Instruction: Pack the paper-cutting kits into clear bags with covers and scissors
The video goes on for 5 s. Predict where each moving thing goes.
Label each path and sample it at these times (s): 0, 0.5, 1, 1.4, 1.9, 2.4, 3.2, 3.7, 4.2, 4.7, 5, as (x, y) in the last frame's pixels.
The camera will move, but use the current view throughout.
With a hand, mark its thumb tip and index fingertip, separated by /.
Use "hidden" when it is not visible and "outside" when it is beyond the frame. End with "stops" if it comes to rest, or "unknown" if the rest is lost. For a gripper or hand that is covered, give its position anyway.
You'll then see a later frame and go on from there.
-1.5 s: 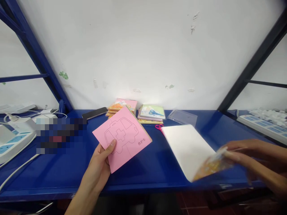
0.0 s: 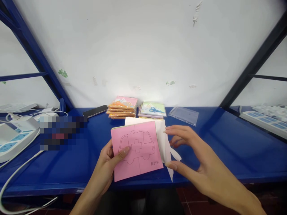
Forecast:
stack of paper-cutting sheets with pink top sheet: (137, 150) (135, 147) (132, 147) (136, 148) (138, 143) (140, 145) hidden hidden (140, 121) (142, 97) (143, 100)
orange and white folded rabbit cover: (164, 145) (164, 144) (151, 150) (150, 144) (148, 145) (151, 147) hidden hidden (158, 123) (154, 97) (155, 101)
clear plastic bag: (184, 115) (184, 115) (184, 115) (184, 115) (184, 115) (184, 115) (184, 115) (181, 115) (186, 109) (182, 111) (180, 114)
left hand: (131, 145)/(128, 134) (128, 145)/(123, 132) (128, 145)/(124, 134) (130, 148)/(128, 138) (131, 150)/(126, 136) (138, 153)/(132, 142) unknown
right hand: (168, 160)/(165, 133) (164, 177)/(170, 122) (165, 138)/(164, 124) (150, 146)/(150, 140) (149, 149)/(149, 143) (148, 152)/(146, 145) (184, 106)/(181, 106) (189, 108)/(193, 111) (202, 89)/(204, 96) (196, 91)/(196, 99) (192, 93)/(194, 101)

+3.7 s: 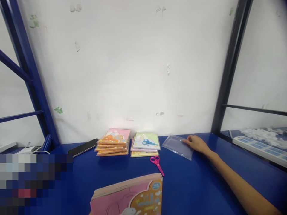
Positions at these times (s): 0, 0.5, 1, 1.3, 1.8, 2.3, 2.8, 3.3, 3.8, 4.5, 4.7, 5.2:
stack of paper-cutting sheets with pink top sheet: hidden (130, 166) (133, 133) (135, 136) (136, 139) (139, 146) (137, 147) (137, 149) (138, 152) (139, 150) stops
orange and white folded rabbit cover: hidden (146, 171) (143, 136) (144, 139) (145, 142) (147, 150) (145, 152) (145, 155) (146, 158) (147, 155) stops
clear plastic bag: (178, 146) (181, 141) (177, 145) (176, 149) (175, 162) (179, 159) (177, 159) (179, 160) stops
right hand: (183, 138)/(189, 141) (188, 122)/(193, 128) (182, 126)/(185, 133) (180, 128)/(184, 135) (175, 136)/(179, 140) (177, 133)/(181, 138) (176, 134)/(180, 139) (177, 133)/(181, 138) (177, 136)/(182, 137) (174, 137)/(168, 138) (173, 138)/(170, 141) (174, 141)/(173, 143)

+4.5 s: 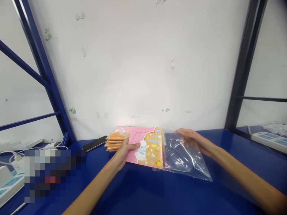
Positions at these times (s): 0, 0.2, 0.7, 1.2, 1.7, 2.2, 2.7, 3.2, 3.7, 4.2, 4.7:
stack of paper-cutting sheets with pink top sheet: (143, 145) (143, 146) (144, 144) (143, 142) (145, 148) (153, 163) (155, 154) (162, 136) (162, 153) (152, 160) (154, 179)
orange and white folded rabbit cover: (152, 150) (151, 150) (151, 149) (151, 147) (153, 155) (160, 173) (160, 165) (162, 147) (163, 164) (149, 170) (153, 189)
clear plastic bag: (184, 155) (185, 156) (184, 155) (181, 155) (178, 160) (188, 192) (181, 188) (166, 160) (163, 158) (152, 162) (155, 181)
left hand: (143, 144)/(141, 137) (143, 144)/(141, 137) (143, 143)/(141, 136) (143, 143)/(140, 136) (145, 147)/(143, 140) (152, 161)/(154, 154) (134, 135)/(147, 142) (156, 164)/(160, 153) (153, 154)/(155, 151) (143, 142)/(143, 143) (147, 153)/(148, 158)
right hand: (178, 132)/(173, 133) (178, 134)/(175, 136) (178, 136)/(178, 138) (177, 136)/(178, 140) (177, 139)/(173, 142) (173, 163)/(175, 172) (173, 154)/(168, 159) (175, 141)/(167, 144) (171, 142)/(163, 142) (168, 144)/(163, 148) (168, 160)/(167, 157)

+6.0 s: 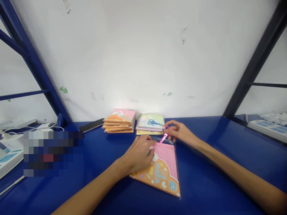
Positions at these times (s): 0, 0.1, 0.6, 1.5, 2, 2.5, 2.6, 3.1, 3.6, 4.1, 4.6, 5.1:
stack of paper-cutting sheets with pink top sheet: (158, 163) (158, 163) (158, 163) (158, 163) (158, 163) (158, 163) (158, 163) (157, 165) (158, 157) (157, 147) (157, 153) (157, 155)
orange and white folded rabbit cover: (155, 173) (155, 173) (155, 173) (155, 173) (155, 173) (155, 173) (155, 173) (155, 172) (156, 166) (156, 157) (156, 161) (156, 163)
clear plastic bag: (157, 164) (157, 164) (157, 164) (157, 164) (157, 165) (157, 165) (157, 165) (157, 165) (158, 158) (156, 147) (156, 153) (157, 155)
pink scissors: (165, 135) (165, 135) (166, 142) (163, 145) (161, 143) (159, 154) (159, 154) (159, 154) (161, 149) (159, 152) stops
left hand: (153, 149)/(158, 144) (152, 149)/(158, 144) (149, 147)/(157, 143) (150, 150)/(156, 144) (149, 148)/(156, 142) (148, 147)/(157, 139) (148, 147)/(156, 138) (145, 139)/(146, 128) (153, 138)/(152, 132) (149, 130)/(147, 127) (145, 136)/(146, 137) (146, 138)/(149, 140)
right hand: (163, 131)/(165, 127) (163, 131)/(165, 127) (162, 133)/(163, 135) (160, 136)/(160, 137) (160, 132)/(162, 133) (159, 137)/(160, 146) (159, 140)/(159, 145) (161, 141)/(159, 142) (164, 131)/(163, 131) (164, 131)/(161, 127) (161, 138)/(159, 138) (162, 138)/(159, 139)

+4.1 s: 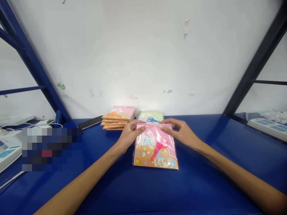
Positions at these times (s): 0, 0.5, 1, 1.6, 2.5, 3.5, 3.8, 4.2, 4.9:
stack of paper-cutting sheets with pink top sheet: (155, 145) (155, 150) (156, 152) (156, 152) (156, 152) (156, 152) (156, 152) (157, 155) (158, 156)
orange and white folded rabbit cover: (154, 154) (154, 158) (155, 160) (155, 160) (155, 160) (155, 160) (155, 160) (156, 163) (157, 165)
clear plastic bag: (155, 145) (155, 150) (156, 152) (156, 152) (155, 153) (156, 153) (156, 153) (157, 155) (159, 156)
pink scissors: (157, 149) (157, 150) (158, 151) (158, 151) (158, 151) (158, 151) (158, 151) (159, 154) (160, 156)
left hand: (148, 127)/(146, 124) (144, 134)/(145, 134) (145, 136)/(148, 137) (149, 140)/(155, 140) (146, 142)/(155, 140) (142, 136)/(146, 138) (142, 134)/(144, 132) (140, 137)/(145, 139) (144, 138)/(146, 135)
right hand: (163, 128)/(160, 125) (160, 135)/(157, 135) (160, 136)/(158, 137) (158, 138)/(154, 140) (166, 139)/(156, 139) (173, 134)/(166, 139) (174, 130)/(168, 134) (163, 134)/(165, 136) (164, 136)/(166, 138)

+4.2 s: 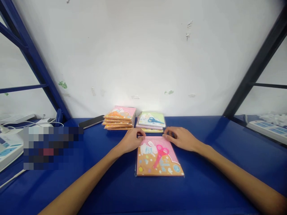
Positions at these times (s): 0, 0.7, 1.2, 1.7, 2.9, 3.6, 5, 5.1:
stack of paper-cutting sheets with pink top sheet: (158, 155) (160, 157) (150, 144) (157, 129) (153, 118) (151, 116) stops
orange and white folded rabbit cover: (157, 164) (159, 165) (149, 153) (158, 136) (150, 119) (149, 117) stops
clear plastic bag: (158, 155) (160, 157) (150, 144) (157, 130) (153, 118) (151, 116) stops
pink scissors: (160, 154) (162, 156) (152, 147) (160, 127) (158, 118) (155, 116) stops
bagged pink kit with orange scissors: (121, 113) (121, 113) (121, 113) (121, 113) (121, 113) (120, 114) (154, 156) (154, 156)
left hand: (141, 138)/(146, 139) (145, 138)/(147, 136) (140, 124)/(137, 126) (134, 118)/(133, 112) (140, 130)/(146, 130) (121, 125)/(128, 118) (143, 138)/(143, 139) (143, 138)/(143, 139)
right hand: (164, 134)/(166, 136) (165, 136)/(167, 139) (165, 143)/(156, 138) (170, 127)/(165, 128) (160, 125)/(165, 114) (165, 120)/(166, 118) (155, 136)/(152, 138) (155, 136)/(151, 137)

